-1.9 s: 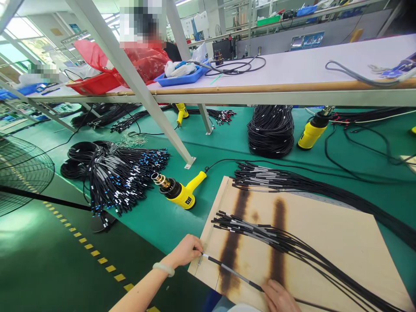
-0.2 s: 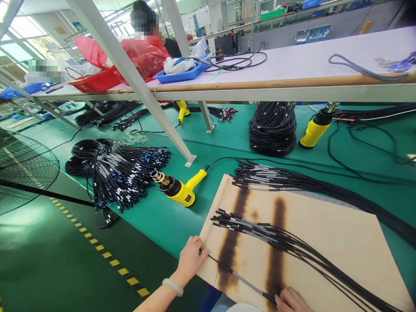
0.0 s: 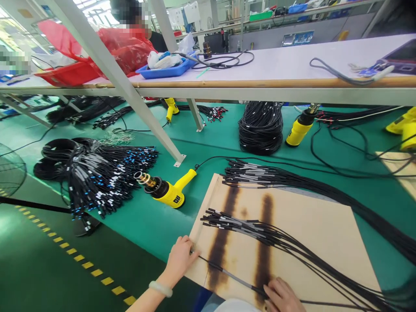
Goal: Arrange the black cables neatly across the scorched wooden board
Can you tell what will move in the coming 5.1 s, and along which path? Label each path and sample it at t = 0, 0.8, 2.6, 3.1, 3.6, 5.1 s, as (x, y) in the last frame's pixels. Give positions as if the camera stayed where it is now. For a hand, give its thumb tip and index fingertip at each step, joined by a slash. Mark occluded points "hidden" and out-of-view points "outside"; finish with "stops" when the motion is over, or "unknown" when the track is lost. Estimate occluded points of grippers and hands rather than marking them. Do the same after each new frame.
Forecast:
black cable with grey sleeve: hidden (247, 238) (236, 267) stops
left hand: (199, 249)/(194, 252) (218, 226)/(223, 213) unknown
right hand: (272, 292)/(265, 284) (271, 267)/(265, 253) (255, 280)/(247, 273) (262, 280)/(255, 279) (267, 280)/(258, 282) (258, 267)/(255, 272)

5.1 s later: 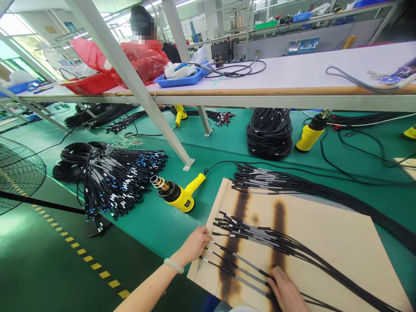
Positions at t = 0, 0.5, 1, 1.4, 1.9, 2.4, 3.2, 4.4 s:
black cable with grey sleeve: hidden hidden hidden hidden hidden hidden (254, 241) (257, 256)
right hand: (272, 275)/(268, 281) (272, 275)/(269, 281) (272, 273)/(267, 278) (281, 279)/(278, 286) (279, 279)/(277, 284) (289, 261)/(287, 255) (284, 259)/(283, 254) unknown

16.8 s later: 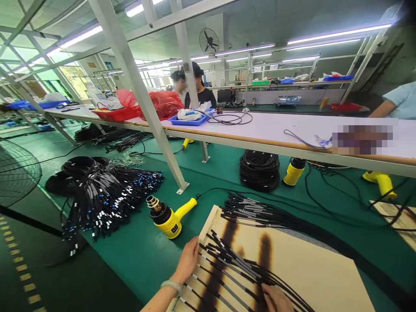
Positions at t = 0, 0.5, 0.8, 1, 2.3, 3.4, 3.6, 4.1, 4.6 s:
left hand: (199, 245)/(201, 238) (194, 253)/(196, 245) (198, 255)/(199, 246) (200, 257)/(199, 246) (203, 258)/(202, 247) (208, 247)/(211, 253) (209, 246)/(211, 251) (206, 246)/(208, 251) (200, 245)/(206, 247)

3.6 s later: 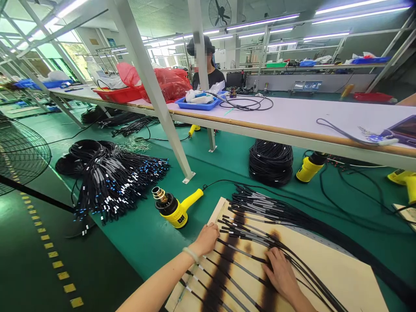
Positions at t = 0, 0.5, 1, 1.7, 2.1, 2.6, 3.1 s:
left hand: (215, 239)/(217, 243) (212, 238)/(214, 243) (206, 237)/(211, 239) (204, 235)/(208, 237) (205, 240)/(215, 240) (206, 239)/(213, 241) (206, 233)/(215, 222)
right hand: (267, 262)/(264, 257) (262, 273)/(259, 262) (261, 270)/(258, 273) (262, 270)/(259, 273) (270, 275)/(267, 278) (275, 277)/(271, 282) (276, 276)/(271, 267)

